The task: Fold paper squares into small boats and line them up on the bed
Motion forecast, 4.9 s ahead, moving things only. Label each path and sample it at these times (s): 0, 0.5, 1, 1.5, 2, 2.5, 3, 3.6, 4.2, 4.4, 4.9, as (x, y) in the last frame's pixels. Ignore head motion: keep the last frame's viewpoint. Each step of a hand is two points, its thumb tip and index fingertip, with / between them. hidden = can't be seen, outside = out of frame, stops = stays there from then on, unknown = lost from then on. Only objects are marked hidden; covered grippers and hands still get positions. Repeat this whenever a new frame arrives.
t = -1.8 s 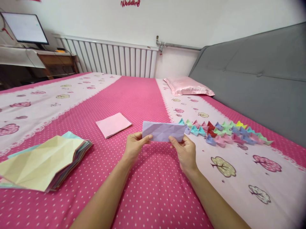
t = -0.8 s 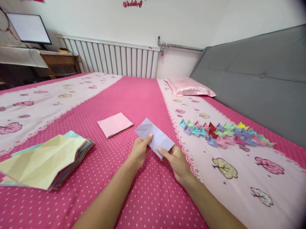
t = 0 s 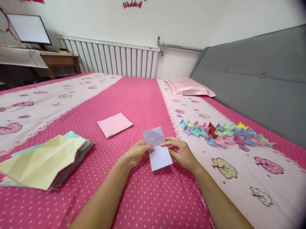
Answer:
lavender origami paper: (158, 148) (163, 136) (163, 137) (167, 148) (167, 147) (169, 149) (166, 140) (156, 138) (156, 136) (154, 134) (158, 135)
left hand: (156, 149)/(159, 145) (158, 143)/(167, 138) (161, 141)/(166, 142) (166, 151)/(169, 154) (162, 146)/(161, 150) (165, 149)/(164, 152) (161, 145)/(160, 144) (152, 136)/(154, 131) (152, 135)/(157, 131) (153, 136)/(158, 132) (162, 144)/(165, 140)
right hand: (166, 148)/(161, 145) (167, 142)/(164, 144) (166, 142)/(170, 142) (168, 141)/(168, 143) (171, 139)/(170, 139) (172, 137)/(170, 138) (169, 142)/(168, 134) (172, 146)/(164, 144) (165, 146)/(162, 143) (164, 145)/(163, 142) (166, 142)/(169, 142)

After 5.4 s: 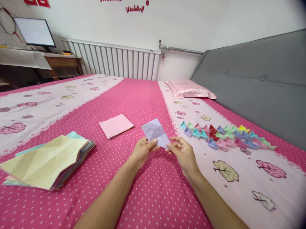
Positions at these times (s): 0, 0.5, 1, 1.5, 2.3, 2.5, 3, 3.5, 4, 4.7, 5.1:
lavender origami paper: (156, 134) (155, 132) (155, 134) (164, 141) (161, 135) (162, 135) (164, 136) (162, 139) (162, 140) (157, 132) (153, 137)
left hand: (159, 140)/(159, 137) (158, 138)/(157, 137) (151, 137)/(152, 140) (156, 143)/(158, 135) (160, 141)/(161, 135) (164, 145)/(164, 135) (164, 144)/(160, 131) (167, 149)/(166, 148) (167, 149)/(167, 147) (155, 135)/(154, 136) (151, 133)/(153, 142)
right hand: (168, 143)/(171, 139) (167, 145)/(167, 139) (169, 145)/(177, 127) (168, 150)/(162, 139) (168, 144)/(165, 142) (169, 143)/(170, 145) (170, 142)/(177, 138) (172, 142)/(174, 136) (170, 143)/(170, 146) (162, 154)/(162, 152) (156, 163)/(156, 157)

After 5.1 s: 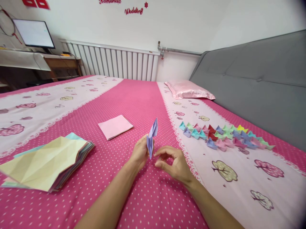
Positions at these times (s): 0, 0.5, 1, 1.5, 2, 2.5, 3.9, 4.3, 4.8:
lavender origami paper: (152, 137) (163, 149) (164, 151) (166, 153) (168, 155) (170, 155) (152, 190) (148, 203) (147, 207)
left hand: (150, 134)/(152, 142) (158, 139)/(156, 148) (159, 140)/(157, 149) (161, 142)/(159, 150) (163, 142)/(169, 145) (175, 155)/(177, 146) (141, 186)/(136, 171) (145, 224)/(145, 195) outside/(142, 203)
right hand: (155, 164)/(155, 158) (175, 139)/(168, 138) (175, 138)/(170, 140) (168, 143)/(167, 136) (164, 149)/(165, 137) (174, 147)/(169, 140) (157, 182)/(154, 175) (151, 215)/(148, 190) (149, 224)/(150, 192)

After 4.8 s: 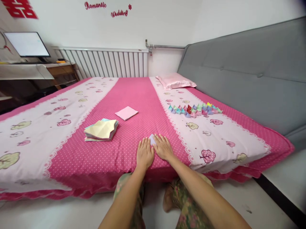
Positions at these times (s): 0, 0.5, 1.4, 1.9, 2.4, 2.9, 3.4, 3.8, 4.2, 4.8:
lavender origami paper: (153, 140) (153, 140) (153, 140) (155, 139) (156, 144) (157, 148) stops
left hand: (152, 148)/(150, 140) (153, 148)/(151, 139) (152, 148)/(152, 141) (152, 145)/(153, 140) (152, 147)/(154, 142) (153, 154)/(154, 147) (152, 152)/(153, 148) (152, 152)/(154, 146) stops
right hand: (154, 144)/(153, 136) (154, 144)/(152, 137) (152, 143)/(152, 135) (163, 144)/(158, 132) (162, 146)/(158, 140) (164, 152)/(157, 145) (165, 151)/(160, 146) (164, 149)/(159, 144) stops

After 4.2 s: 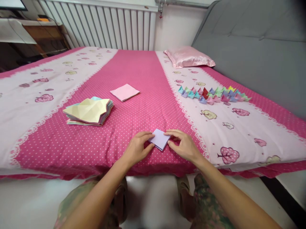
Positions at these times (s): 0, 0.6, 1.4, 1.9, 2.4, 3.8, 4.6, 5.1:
lavender origami paper: (159, 139) (159, 140) (159, 139) (158, 139) (160, 140) (160, 139) (153, 130) (161, 141)
left hand: (154, 143)/(156, 136) (155, 145)/(156, 136) (153, 140)/(156, 139) (150, 136)/(149, 140) (154, 142)/(162, 137) (151, 146)/(156, 135) (157, 134)/(159, 133) (151, 131)/(156, 131)
right hand: (170, 141)/(164, 134) (168, 140)/(163, 135) (168, 140)/(164, 137) (165, 136)/(166, 138) (167, 137)/(161, 134) (173, 142)/(161, 135) (161, 135)/(161, 129) (164, 137)/(162, 134)

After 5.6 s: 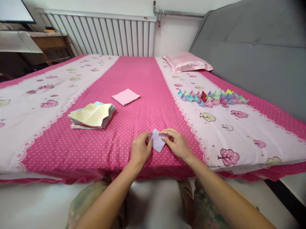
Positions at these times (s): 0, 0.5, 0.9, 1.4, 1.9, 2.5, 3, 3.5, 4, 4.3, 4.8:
left hand: (152, 139)/(152, 134) (151, 148)/(157, 140) (151, 147)/(156, 140) (152, 144)/(154, 140) (151, 142)/(153, 141) (149, 138)/(149, 136) (152, 144)/(158, 138) (149, 146)/(156, 137) (152, 148)/(157, 136) (151, 146)/(157, 134) (157, 142)/(157, 141)
right hand: (163, 138)/(159, 134) (169, 143)/(160, 137) (167, 140)/(161, 138) (166, 140)/(162, 139) (165, 141)/(163, 140) (163, 137)/(164, 136) (159, 138)/(158, 133) (168, 138)/(159, 134) (165, 140)/(160, 136) (164, 135)/(160, 134) (163, 137)/(161, 136)

